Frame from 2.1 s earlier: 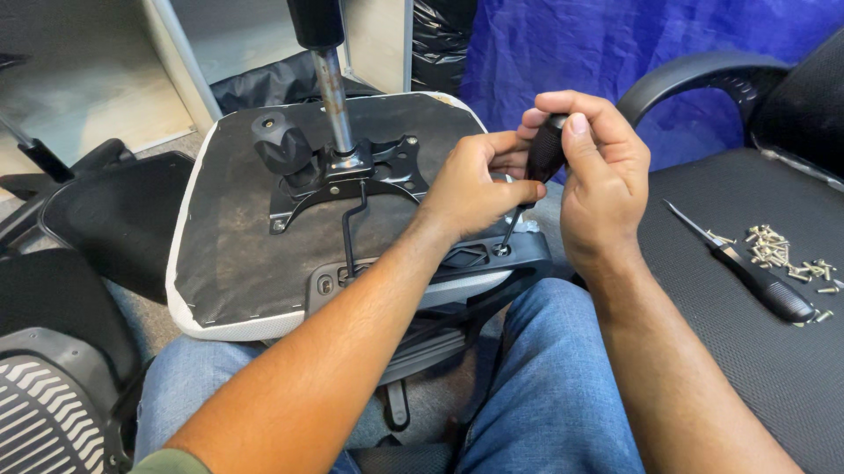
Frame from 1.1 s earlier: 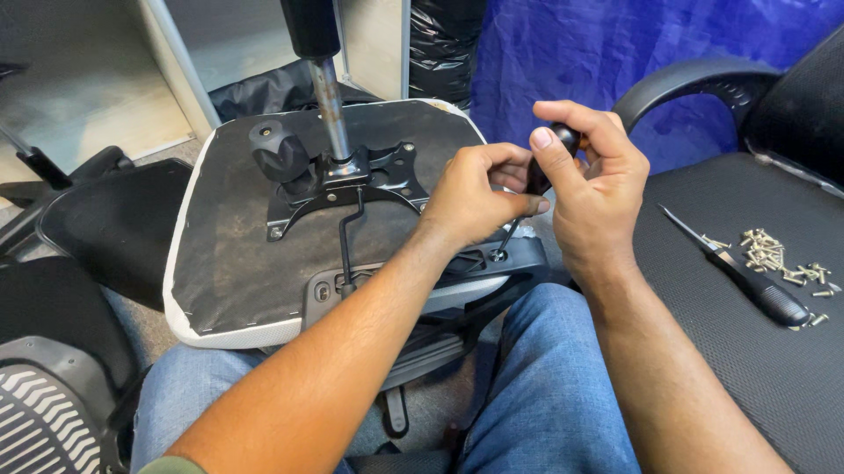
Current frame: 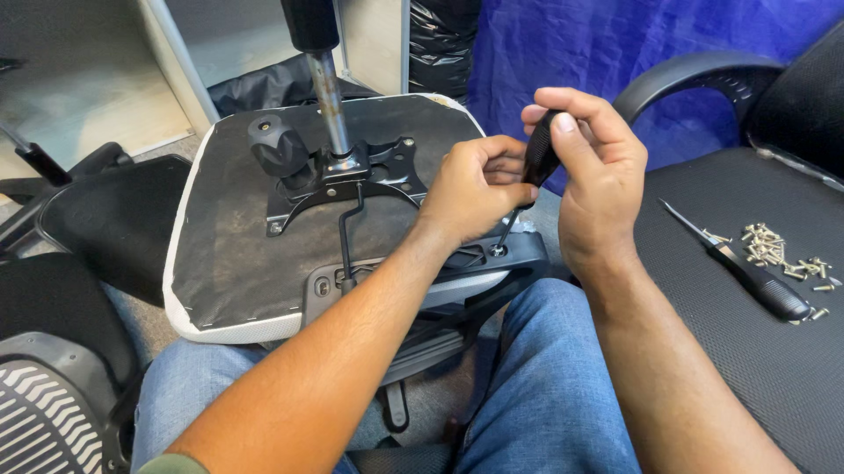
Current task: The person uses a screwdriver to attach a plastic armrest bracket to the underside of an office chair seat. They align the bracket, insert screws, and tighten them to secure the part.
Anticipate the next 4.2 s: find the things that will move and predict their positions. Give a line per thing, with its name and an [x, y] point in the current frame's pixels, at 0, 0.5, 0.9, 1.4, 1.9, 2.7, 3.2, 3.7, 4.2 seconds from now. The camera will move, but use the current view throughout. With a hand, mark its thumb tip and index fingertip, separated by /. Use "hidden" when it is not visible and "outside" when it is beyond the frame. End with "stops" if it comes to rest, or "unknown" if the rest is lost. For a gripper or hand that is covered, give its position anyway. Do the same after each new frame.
black-handled screwdriver: [535, 169] [537, 174] [542, 168] [526, 161] [484, 214] [468, 235] [576, 243] [628, 257] [661, 261]
small silver screw: [498, 250] [502, 248] [500, 249] [501, 251] [525, 236] [561, 212] [746, 232] hidden hidden
left hand: [537, 193]/[536, 159] [540, 204]/[530, 171] [541, 195]/[541, 152] [535, 185]/[528, 147] [475, 221]/[491, 201] [455, 234]/[482, 226] [555, 236]/[587, 230] [609, 258]/[641, 247] [637, 259]/[666, 255]
right hand: [557, 122]/[544, 96] [530, 136]/[536, 107] [546, 130]/[550, 81] [564, 167]/[548, 167] [491, 248]/[519, 254] [567, 222]/[572, 210] [748, 233]/[755, 224] [662, 257]/[664, 244] [679, 263]/[680, 258]

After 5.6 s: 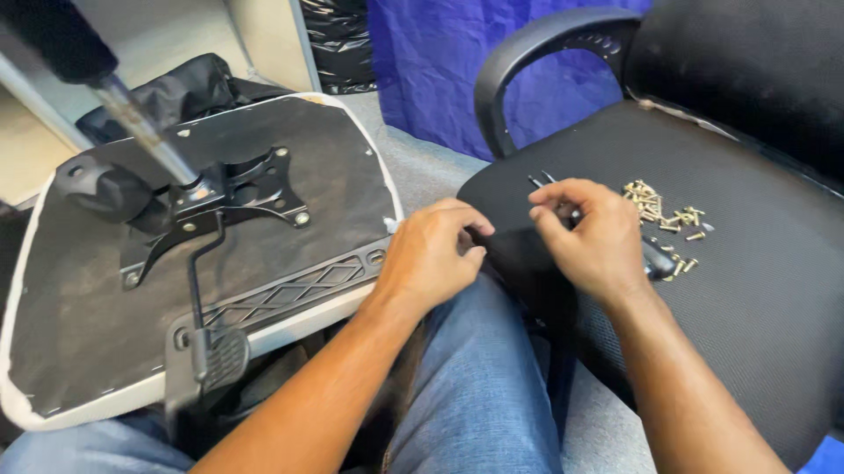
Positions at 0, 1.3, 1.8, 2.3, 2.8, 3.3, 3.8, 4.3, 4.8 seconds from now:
black-handled screwdriver: [572, 219] [574, 246] stops
black plastic armrest with lattice bracket: [287, 311] [284, 338] [257, 401] [161, 445] outside outside outside outside outside
left hand: [479, 252]/[484, 234] [197, 404]/[147, 382] [186, 428]/[142, 421] outside outside outside outside outside outside
right hand: [535, 211]/[535, 198] [343, 325]/[346, 272] [331, 391]/[339, 342] [278, 441]/[288, 386] outside/[181, 442] outside outside outside outside

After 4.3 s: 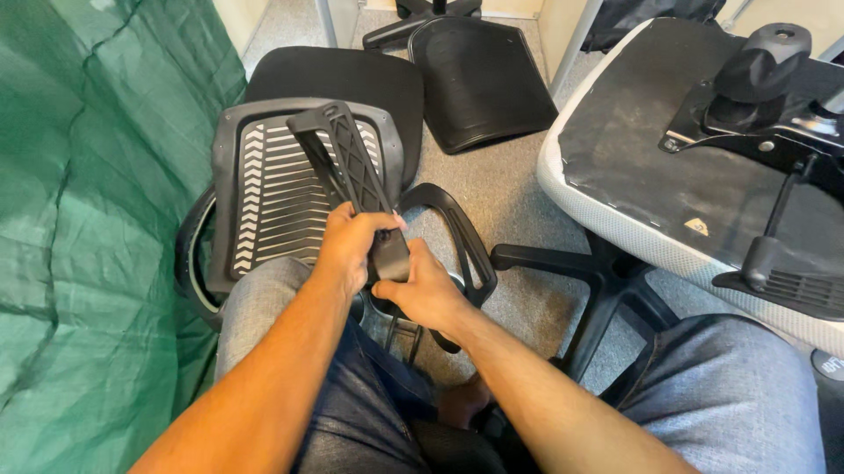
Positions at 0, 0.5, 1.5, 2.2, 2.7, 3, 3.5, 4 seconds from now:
black plastic armrest with lattice bracket: [356, 191] [403, 191] [443, 274] [509, 302] stops
office chair seat with tilt mechanism and gas lift: [732, 169] [732, 169] [732, 169] [732, 169] [763, 188] [726, 194] [703, 191] [726, 199]
left hand: [393, 220]/[386, 211] [414, 196]/[407, 190] [424, 224]/[420, 209] [565, 177]/[514, 154] [597, 162]/[535, 129] [604, 161]/[562, 123] [695, 182]/[659, 145] [715, 214]/[739, 171]
right hand: [379, 291]/[399, 260] [410, 287]/[439, 242] [501, 324]/[504, 312] [715, 338]/[712, 341] outside outside outside outside

